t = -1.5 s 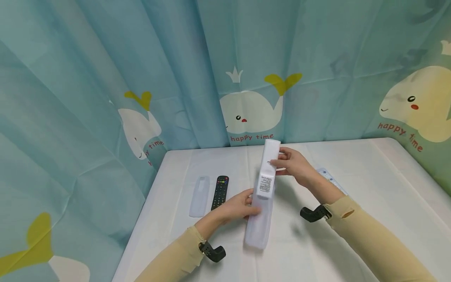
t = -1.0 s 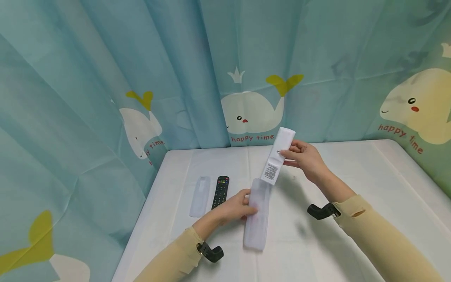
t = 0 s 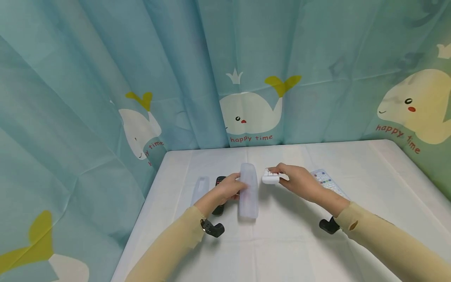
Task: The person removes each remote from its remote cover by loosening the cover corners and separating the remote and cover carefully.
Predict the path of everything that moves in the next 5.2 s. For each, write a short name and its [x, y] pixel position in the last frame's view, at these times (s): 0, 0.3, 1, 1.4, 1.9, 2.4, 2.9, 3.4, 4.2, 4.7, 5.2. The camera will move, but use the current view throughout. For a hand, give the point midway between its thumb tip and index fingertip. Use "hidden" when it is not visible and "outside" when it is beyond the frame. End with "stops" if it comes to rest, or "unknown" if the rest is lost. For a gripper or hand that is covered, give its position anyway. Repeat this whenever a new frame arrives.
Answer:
white remote control: [271, 175] [271, 179] [271, 185] [272, 188] [273, 191] [273, 192] [271, 192] [270, 188] stops
left hand: [246, 180] [247, 181] [247, 183] [247, 184] [249, 189] [247, 190] [245, 192] [244, 181] [293, 201] [318, 199] [323, 197]
right hand: [276, 177] [276, 181] [275, 188] [278, 192] [278, 197] [278, 198] [278, 200] [284, 193] [313, 174] [334, 178] [339, 182]

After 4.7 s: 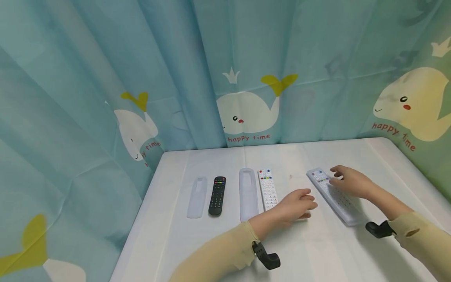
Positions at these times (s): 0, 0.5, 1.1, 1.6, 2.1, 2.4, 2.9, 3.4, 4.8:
long white remote control: [335, 196] [335, 196] [335, 196] [335, 190] [327, 185] [319, 176] [306, 167] [303, 157] [311, 168]
long translucent silicone remote cover: [335, 197] [335, 197] [335, 197] [335, 192] [328, 187] [320, 178] [307, 169] [303, 159] [310, 169]
left hand: [315, 198] [320, 196] [327, 193] [331, 194] [321, 189] [312, 180] [299, 165] [298, 158] [297, 170]
right hand: [332, 176] [336, 181] [334, 183] [333, 185] [326, 180] [320, 172] [311, 163] [308, 160] [312, 172]

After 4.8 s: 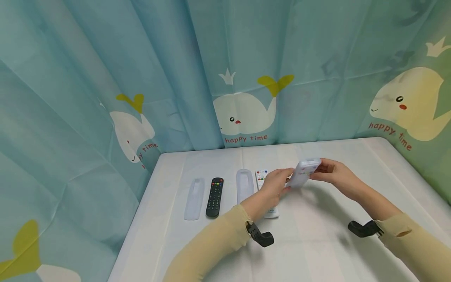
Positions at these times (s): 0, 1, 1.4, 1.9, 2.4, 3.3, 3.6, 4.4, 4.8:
long white remote control: [302, 173] [309, 196] [305, 193] [301, 183] [303, 176] [304, 177] stops
long translucent silicone remote cover: [302, 174] [309, 196] [305, 194] [302, 184] [303, 178] [304, 179] stops
left hand: [294, 171] [302, 190] [298, 183] [297, 176] [299, 171] [303, 159] stops
right hand: [309, 172] [315, 186] [309, 180] [307, 175] [309, 171] [314, 152] [315, 153] [312, 155] [310, 158]

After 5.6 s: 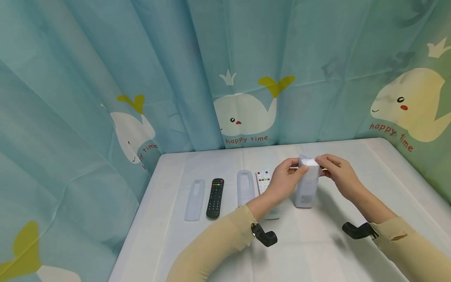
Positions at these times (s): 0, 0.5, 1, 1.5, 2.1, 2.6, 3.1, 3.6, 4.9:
left hand: [307, 163] [303, 159] [298, 168] [299, 165] [298, 167] [298, 169] [297, 172] [296, 176] [299, 178]
right hand: [316, 162] [315, 162] [312, 159] [315, 159] [318, 164] [317, 171] [316, 174] stops

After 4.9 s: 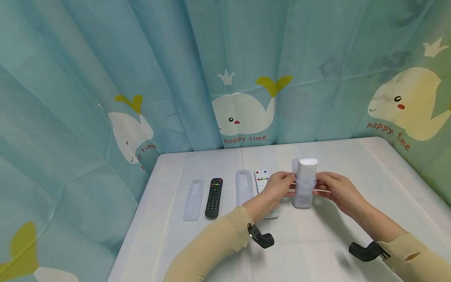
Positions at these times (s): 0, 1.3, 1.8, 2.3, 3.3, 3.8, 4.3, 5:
left hand: [297, 177] [294, 187] [295, 181] [295, 180] [293, 178] [293, 178] [290, 181] [288, 187]
right hand: [313, 176] [312, 187] [312, 187] [313, 159] [305, 156] [308, 157] [304, 159] [304, 158]

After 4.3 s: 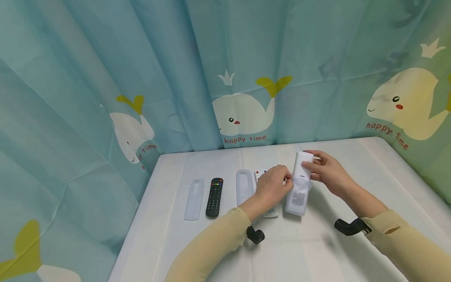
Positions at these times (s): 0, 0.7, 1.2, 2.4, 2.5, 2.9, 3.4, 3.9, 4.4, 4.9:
long translucent silicone remote cover: [298, 197] [297, 196] [295, 201] [302, 210] [300, 210] [299, 199] [299, 198] [300, 198] [299, 198] [296, 204]
left hand: [290, 180] [287, 186] [303, 183] [311, 198] [310, 196] [294, 184] [289, 185] [288, 192] [288, 189] [304, 191]

